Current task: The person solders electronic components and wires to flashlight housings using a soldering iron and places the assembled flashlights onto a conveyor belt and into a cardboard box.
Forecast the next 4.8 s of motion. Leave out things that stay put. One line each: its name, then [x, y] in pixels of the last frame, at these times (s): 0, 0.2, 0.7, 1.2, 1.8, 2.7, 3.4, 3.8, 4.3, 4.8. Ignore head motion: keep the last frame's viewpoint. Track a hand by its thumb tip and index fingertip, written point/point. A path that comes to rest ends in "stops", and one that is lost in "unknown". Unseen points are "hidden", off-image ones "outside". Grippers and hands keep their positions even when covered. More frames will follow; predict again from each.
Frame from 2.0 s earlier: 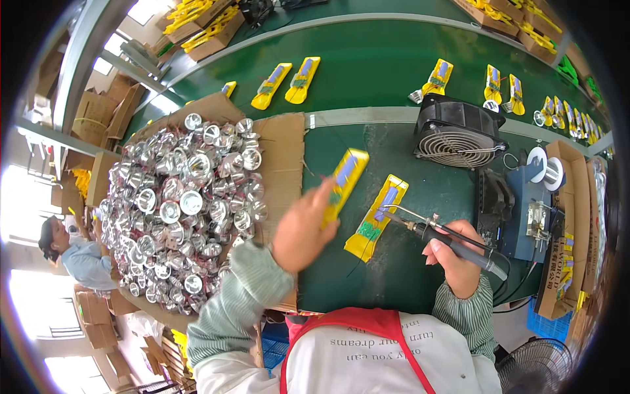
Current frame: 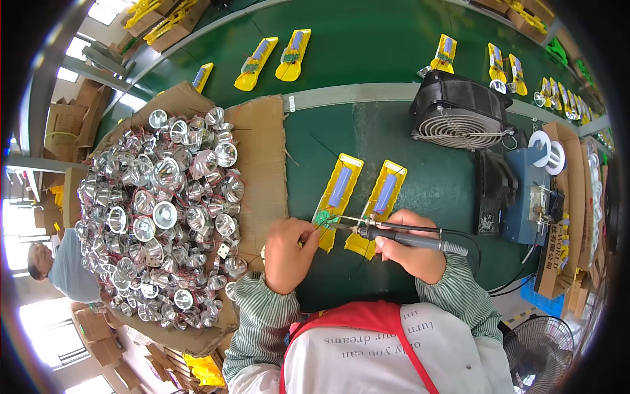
soldering iron with gray handle: [404, 237] [412, 236] [410, 238] [401, 236] [412, 234] [468, 229] [466, 224] [454, 238] [445, 250] [432, 253]
yellow flashlight housing: [336, 199] [336, 199] [336, 199] [336, 199] [336, 199] [408, 62] [454, 55] stops
yellow flashlight housing: [293, 54] [293, 54] [293, 54] [293, 54] [293, 54] [293, 54] [337, 78] [345, 209] stops
silver reflector with wires: hidden hidden hidden hidden hidden [379, 102] [417, 71] hidden hidden hidden
silver reflector with wires: hidden hidden hidden hidden hidden hidden [272, 253] [272, 253] [270, 238] [290, 253]
left hand: [315, 234]/[312, 234] [315, 232]/[312, 233] [312, 229]/[309, 229] [314, 228]/[310, 228] [313, 228]/[310, 228] [390, 85]/[379, 77] [325, 112]/[320, 69] [332, 256]/[330, 219] [254, 246]/[253, 238] [283, 231]/[282, 227]
right hand: [381, 243]/[383, 235] [387, 241]/[390, 231] [386, 242]/[389, 232] [376, 238]/[377, 229] [389, 237]/[390, 228] [447, 225]/[451, 217] [446, 224]/[449, 214] [435, 239]/[437, 229] [424, 251]/[426, 239] [410, 257]/[414, 245]

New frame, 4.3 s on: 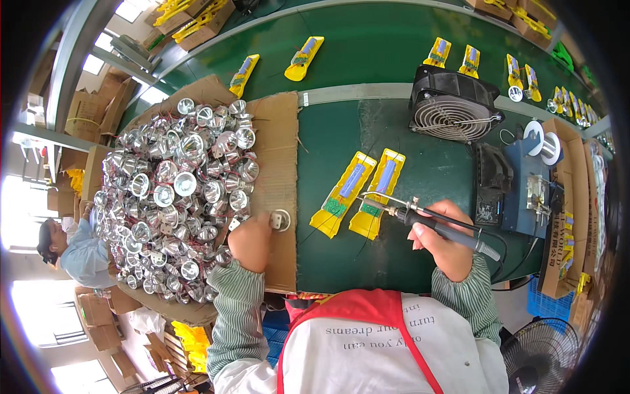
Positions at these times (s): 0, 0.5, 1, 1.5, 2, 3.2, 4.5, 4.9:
soldering iron with gray handle: [439, 229] [426, 231] [413, 231] [410, 231] [405, 229] [401, 226] [457, 217] [460, 211]
yellow flashlight housing: [344, 193] [344, 193] [344, 193] [344, 193] [344, 193] [344, 193] [420, 59] [452, 55]
yellow flashlight housing: [303, 58] [303, 58] [303, 58] [303, 58] [303, 58] [303, 58] [303, 58] [349, 41]
silver reflector with wires: [280, 221] [296, 230] hidden hidden hidden hidden [399, 92] [437, 72]
left hand: [264, 227]/[264, 219] [291, 210]/[291, 206] [318, 220]/[317, 217] [322, 224]/[320, 221] [324, 223]/[321, 222] [322, 221]/[318, 222] [403, 83]/[396, 75] [339, 67]/[329, 39]
right hand: [418, 228]/[421, 219] [405, 234]/[409, 223] [393, 234]/[394, 223] [389, 233]/[389, 224] [385, 231]/[385, 222] [378, 229]/[381, 220] [438, 216]/[442, 210] [440, 209]/[443, 204]

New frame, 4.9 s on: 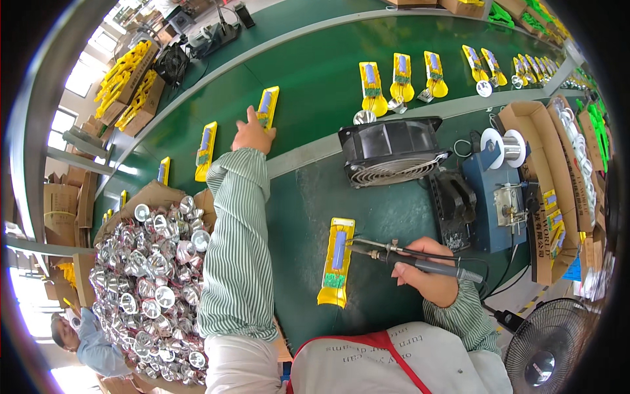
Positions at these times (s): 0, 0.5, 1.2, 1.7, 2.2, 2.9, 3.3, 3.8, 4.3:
soldering iron with gray handle: [421, 263] [417, 272] [395, 294] [392, 293] [370, 288] [374, 285] [376, 288] [368, 287] [365, 285]
yellow flashlight housing: [266, 110] [295, 248] [307, 263] stops
left hand: [269, 133]/[252, 105] [295, 276]/[279, 238] [214, 320]/[210, 317] [274, 293]/[271, 292] [294, 294]/[289, 293] stops
right hand: [399, 269]/[402, 261] [397, 278]/[400, 268] [376, 301]/[378, 290] [371, 299]/[373, 291] [349, 295]/[350, 287] [351, 293]/[352, 284] [354, 295]/[354, 286] [346, 294]/[347, 285] [343, 291]/[344, 283]

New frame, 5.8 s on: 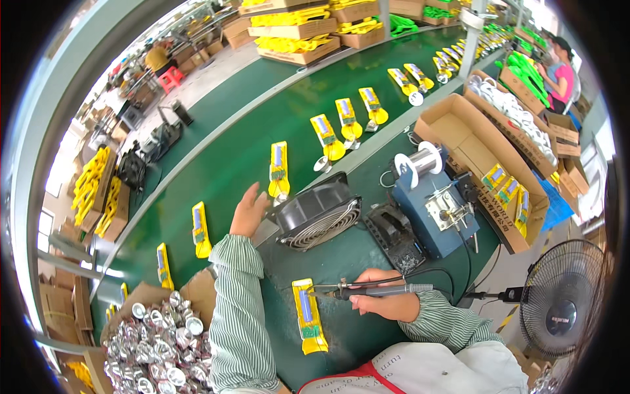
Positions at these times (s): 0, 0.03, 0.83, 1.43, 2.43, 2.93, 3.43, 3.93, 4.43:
soldering iron with gray handle: [374, 291] [375, 290] [372, 300] [366, 318] [360, 322] [341, 318] [327, 317] [323, 316] [330, 315]
yellow flashlight housing: [201, 230] [201, 230] [222, 248] [269, 313] [276, 310] stops
left hand: [264, 198]/[256, 187] [260, 199]/[252, 186] [221, 272]/[197, 245] [282, 344]/[255, 319] [262, 361]/[256, 361] [267, 341]/[264, 340] [271, 337]/[268, 337] unknown
right hand: [354, 301]/[355, 295] [354, 301]/[355, 294] [345, 314]/[346, 307] [345, 335]/[345, 328] [344, 329]/[344, 322] [325, 327]/[324, 319] [311, 329]/[309, 322] [306, 327]/[307, 321] [316, 326]/[314, 319]

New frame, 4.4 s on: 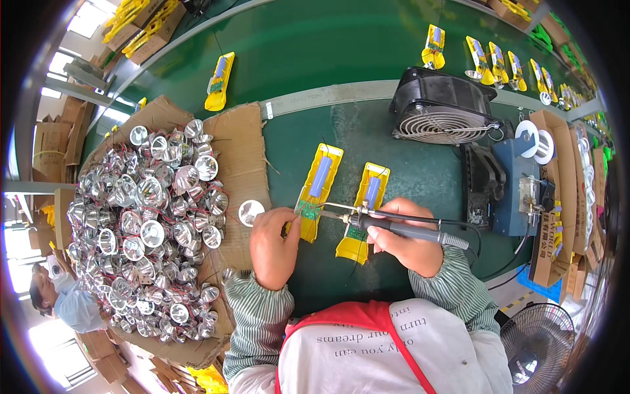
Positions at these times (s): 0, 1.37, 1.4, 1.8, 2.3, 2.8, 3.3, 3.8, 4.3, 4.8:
soldering iron with gray handle: [399, 228] [412, 230] [413, 231] [436, 227] [450, 219] [447, 220] [446, 229] [446, 227] [444, 240] [436, 246]
yellow flashlight housing: [318, 190] [318, 190] [318, 190] [307, 143] [403, 36] stops
yellow flashlight housing: [219, 81] [219, 81] [219, 81] [219, 81] [219, 81] [219, 81] [219, 81] [251, 66] [317, 201] [318, 207]
left hand: [296, 223]/[293, 221] [306, 234]/[298, 223] [307, 235]/[298, 222] [297, 189]/[282, 166] [335, 57]/[316, 37] [297, 132]/[293, 88] [236, 152]/[232, 131] [251, 92]/[226, 76] [313, 238]/[292, 225] [231, 278]/[232, 267]
right hand: [374, 233]/[375, 223] [387, 234]/[389, 224] [389, 233]/[391, 223] [413, 228]/[415, 219] [428, 218]/[431, 210] [425, 220]/[427, 212] [423, 228]/[427, 221] [422, 228]/[424, 219] [424, 243]/[425, 231] [416, 250]/[418, 239]

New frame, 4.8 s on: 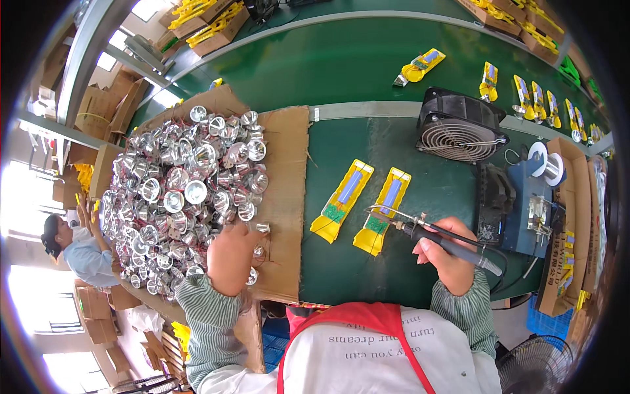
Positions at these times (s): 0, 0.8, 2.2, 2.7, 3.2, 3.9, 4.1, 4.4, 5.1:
soldering iron with gray handle: [443, 242] [430, 242] [399, 231] [410, 234] [412, 237] [404, 235] [402, 234] [408, 237] [443, 232]
yellow flashlight housing: [343, 200] [343, 200] [343, 200] [343, 200] [343, 200] [343, 200] [343, 200] [343, 200] [344, 164]
silver reflector with wires: [262, 229] [284, 236] hidden hidden hidden hidden hidden hidden hidden
left hand: [255, 249]/[259, 238] [280, 228]/[279, 221] [320, 229]/[318, 226] unknown
right hand: [424, 243]/[428, 234] [411, 243]/[415, 234] [377, 231]/[379, 226] [389, 235]/[391, 227] [391, 237]/[393, 231] [382, 237]/[383, 228] [380, 237]/[382, 228] [384, 237]/[387, 230] [423, 231]/[428, 223]

